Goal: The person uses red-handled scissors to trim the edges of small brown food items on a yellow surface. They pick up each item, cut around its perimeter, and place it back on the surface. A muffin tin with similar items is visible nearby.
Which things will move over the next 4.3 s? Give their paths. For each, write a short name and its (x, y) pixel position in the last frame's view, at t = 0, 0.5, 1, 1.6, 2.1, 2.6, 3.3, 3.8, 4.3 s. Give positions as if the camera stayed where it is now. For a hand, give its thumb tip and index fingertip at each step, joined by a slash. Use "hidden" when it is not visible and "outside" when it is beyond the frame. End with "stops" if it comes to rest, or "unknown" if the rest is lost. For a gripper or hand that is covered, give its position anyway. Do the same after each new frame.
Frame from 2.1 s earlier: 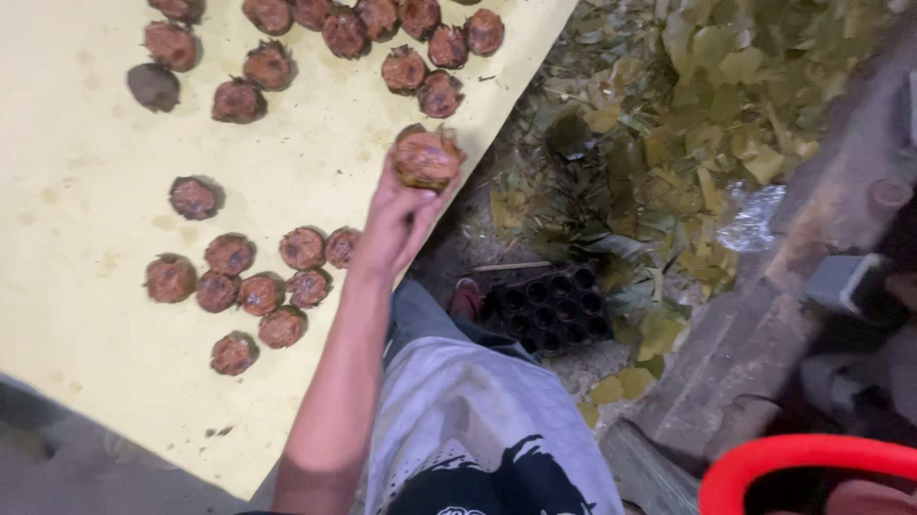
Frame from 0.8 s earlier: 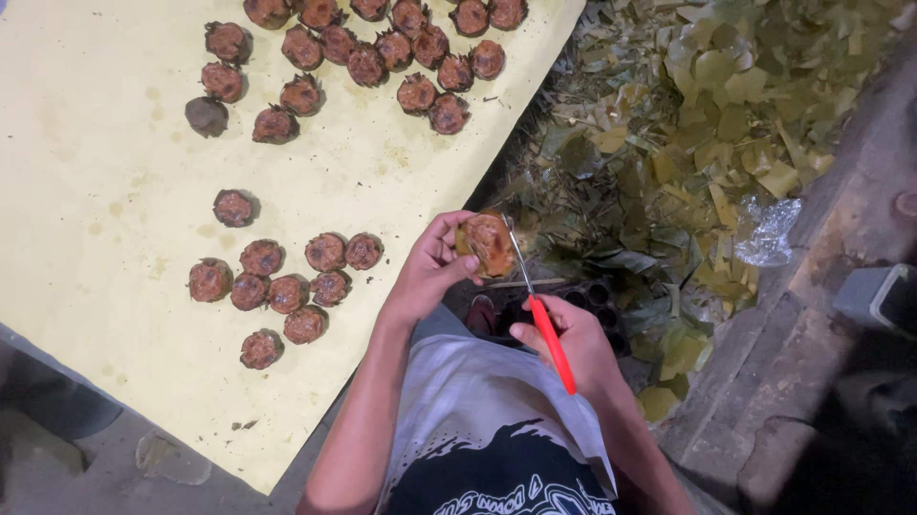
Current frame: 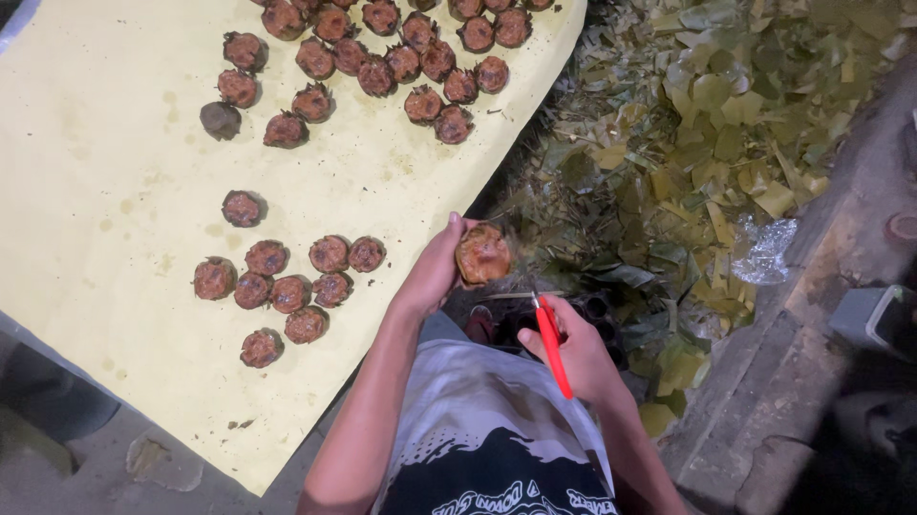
red-handled scissors: (545, 318) (543, 310) (565, 293) (604, 269) (622, 225) (574, 164) (585, 153) (578, 159) (567, 173)
small round brown cake: (483, 255) (541, 274) (586, 267) (356, 150) (326, 160) stops
small round brown cake: (453, 124) (453, 124) (453, 124) (453, 124) (457, 127) outside outside (547, 47) (528, 76)
left hand: (452, 216)/(489, 237) (487, 208)/(499, 267) (501, 204)/(498, 266) (377, 196)/(358, 190) (466, 174)/(448, 169) (533, 124)/(522, 70) (520, 75)/(531, 60) (524, 79)/(544, 123) (516, 80)/(523, 128)
right hand: (521, 335)/(532, 306) (524, 334)/(528, 311) (552, 317)/(552, 293) (588, 278)/(587, 267) (604, 231)/(608, 223) (556, 172)/(560, 165) (568, 159)/(565, 168) (563, 170)/(564, 168) (552, 188)/(560, 177)

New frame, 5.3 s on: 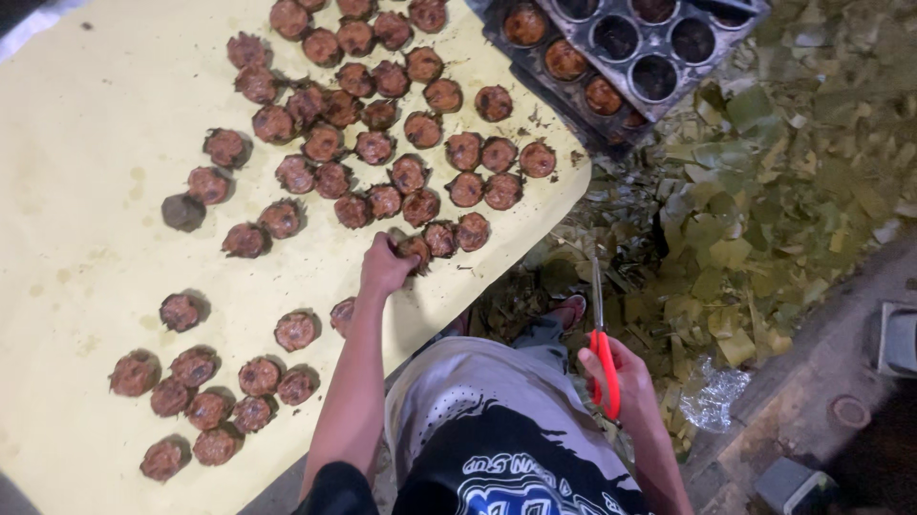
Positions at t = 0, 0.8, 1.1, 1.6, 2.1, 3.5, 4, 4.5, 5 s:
red-handled scissors: (600, 343) (579, 315) (574, 327) (580, 330) (575, 322) (553, 330) (582, 323) stops
small round brown cake: (413, 253) (572, 255) (563, 256) (565, 267) (541, 280) (381, 294) stops
small round brown cake: (440, 239) (440, 239) (440, 239) (440, 239) (440, 239) (502, 232) (555, 251) (549, 268) (549, 281)
left hand: (417, 256)/(394, 245) (562, 279)/(552, 216) (545, 266)/(547, 221) (536, 254)/(553, 233) (524, 232)/(535, 256) (504, 254)/(488, 209) (536, 263)/(536, 216) (516, 252)/(532, 264) (534, 233)/(545, 266)
right hand: (585, 353)/(588, 340) (562, 322)/(557, 313) (554, 336)/(557, 328) (564, 338)/(557, 323) (551, 345)/(574, 315) (533, 346)/(552, 317) (561, 330)/(560, 320) (556, 338)/(553, 327) (553, 340)/(576, 313)

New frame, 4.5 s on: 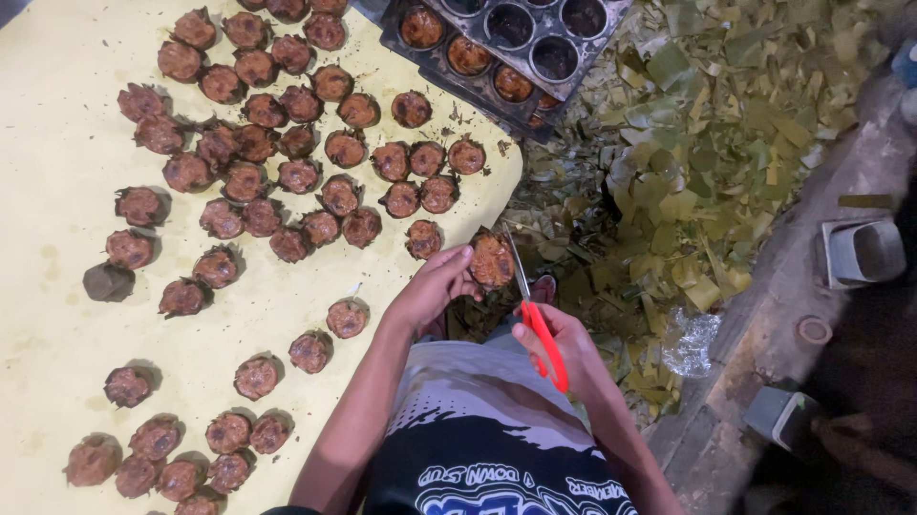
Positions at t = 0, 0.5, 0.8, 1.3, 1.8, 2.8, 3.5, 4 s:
red-handled scissors: (530, 312) (534, 308) (540, 316) (537, 316) (536, 322) (576, 326) (620, 344) (642, 375)
small round brown cake: (490, 260) (488, 274) (476, 260) (494, 269) (492, 271) (355, 278) (346, 267) (346, 267)
small round brown cake: (361, 226) (361, 226) (361, 226) (361, 226) (361, 226) (361, 226) (380, 217) (403, 217)
left hand: (465, 250)/(485, 258) (475, 228)/(497, 257) (457, 221)/(491, 243) (501, 277)/(501, 251) (494, 268)/(493, 254) (366, 285)/(351, 268) (376, 243)/(347, 222) (396, 226)/(371, 229)
right hand: (517, 327)/(514, 316) (514, 329)/(533, 298) (519, 333)/(529, 315) (517, 337)/(528, 310) (519, 341)/(524, 329) (557, 341)/(565, 327) (598, 352)/(602, 351) (621, 383)/(625, 383)

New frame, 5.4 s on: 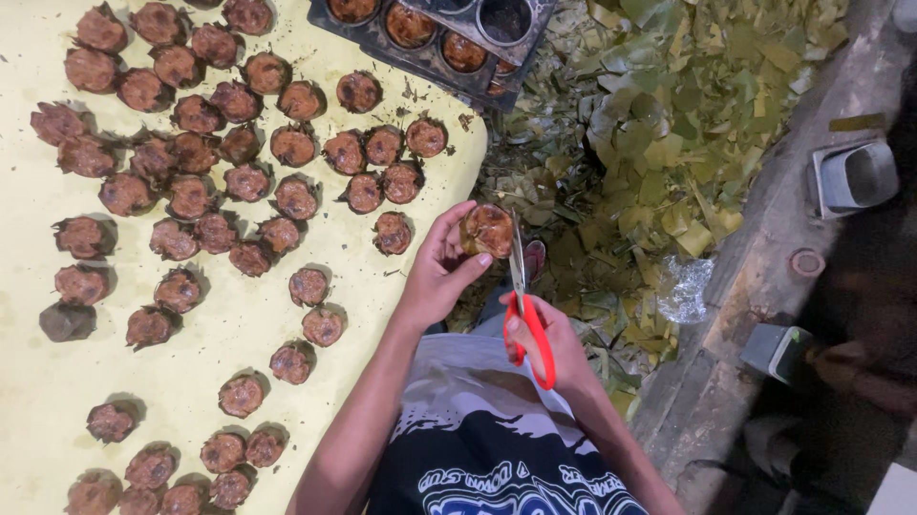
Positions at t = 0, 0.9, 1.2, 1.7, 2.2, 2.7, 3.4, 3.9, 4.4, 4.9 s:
red-handled scissors: (523, 306) (510, 301) (547, 302) (555, 309) (521, 312) (520, 281) (528, 284) (555, 290) (572, 304) (578, 312)
small round brown cake: (308, 286) (308, 286) (308, 286) (308, 286) (308, 286) (308, 286) (308, 286) (308, 286) (284, 249) (280, 274)
small round brown cake: (486, 232) (435, 277) (364, 274) (332, 278) stops
small round brown cake: (393, 232) (393, 232) (393, 232) (385, 230) (443, 221) (486, 226) (466, 240) (413, 264) (231, 315) (231, 315)
small round brown cake: (251, 256) (251, 256) (251, 256) (251, 256) (251, 256) (251, 256) (251, 256) (251, 256) (251, 256) (233, 230)
left hand: (489, 257)/(475, 203) (427, 225)/(446, 246) (385, 258)/(379, 260) (405, 241)/(391, 213) (424, 206)/(440, 191) (490, 255)/(472, 192) (434, 209)/(473, 217) (409, 233)/(438, 238) (312, 251)/(274, 255) (271, 219)/(247, 236)
right hand: (508, 321)/(503, 310) (494, 327)/(506, 300) (529, 324)/(537, 305) (535, 327)/(545, 308) (501, 330)/(517, 295) (505, 294)/(507, 287) (504, 314)/(521, 279) (537, 313)/(549, 282) (557, 324)/(566, 303) (562, 328)/(568, 318)

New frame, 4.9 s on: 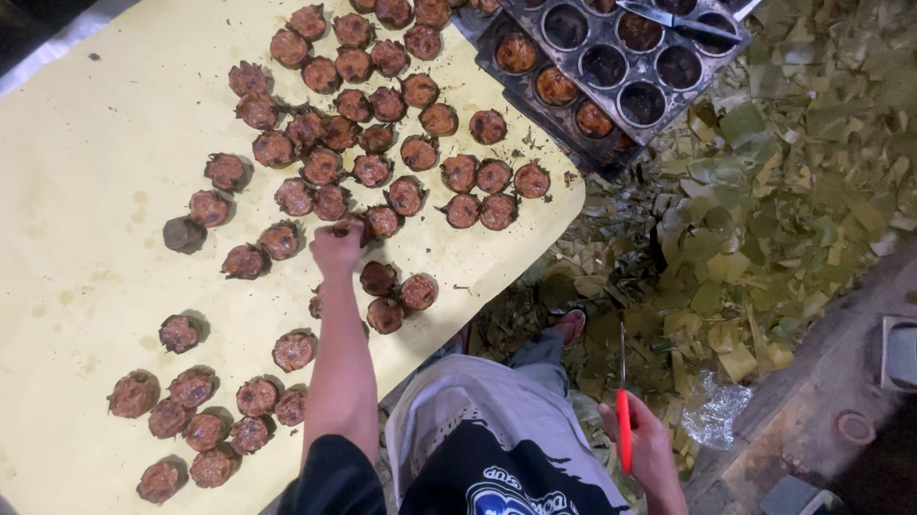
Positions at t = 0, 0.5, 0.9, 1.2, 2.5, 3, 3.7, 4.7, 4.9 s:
red-handled scissors: (622, 398) (577, 368) (584, 342) (601, 356) (626, 361) (592, 348) (582, 344) (567, 339) (565, 343)
small round brown cake: (348, 229) (512, 246) (686, 305) (642, 314) (275, 309) stops
small round brown cake: (245, 262) (245, 262) (245, 262) (245, 262) (245, 262) (280, 251) (553, 273) (550, 288) (536, 290)
left hand: (360, 223)/(333, 231) (477, 255)/(476, 222) (585, 309)/(583, 237) (552, 267)/(564, 251) (271, 270)/(275, 283) (293, 254)/(279, 244) (528, 291)/(534, 231) (517, 274)/(537, 251) (508, 258)/(529, 260)
right hand: (603, 409)/(609, 401) (559, 382)/(568, 358) (568, 353)/(564, 341) (577, 365)/(590, 337) (605, 371)/(610, 362) (565, 367)/(573, 342) (558, 366)/(571, 327) (547, 356)/(556, 337) (546, 357)/(554, 332)

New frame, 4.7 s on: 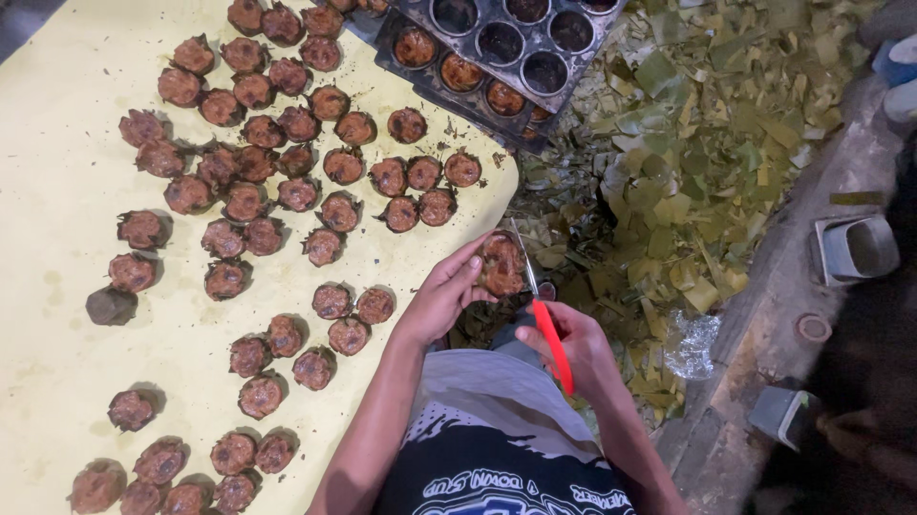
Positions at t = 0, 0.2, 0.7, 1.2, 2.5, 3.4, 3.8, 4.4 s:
red-handled scissors: (540, 312) (539, 316) (533, 320) (514, 320) (539, 316) (533, 300) (534, 311) (536, 298)
small round brown cake: (500, 265) (489, 270) (475, 289) (442, 306) (266, 290) stops
small round brown cake: (226, 278) (226, 278) (226, 278) (226, 278) (342, 242) (497, 234) (497, 251) (493, 253)
left hand: (477, 260)/(493, 234) (466, 246)/(489, 244) (462, 239)/(471, 260) (434, 253)/(439, 271) (347, 235)/(345, 213) (495, 244)/(489, 197) (495, 256)/(483, 213) (499, 256)/(494, 218)
right hand: (524, 333)/(531, 312) (522, 333)/(527, 308) (516, 351)/(535, 305) (504, 350)/(511, 318) (521, 342)/(534, 306) (515, 314)/(513, 301) (513, 329)/(527, 297) (514, 328)/(544, 281)

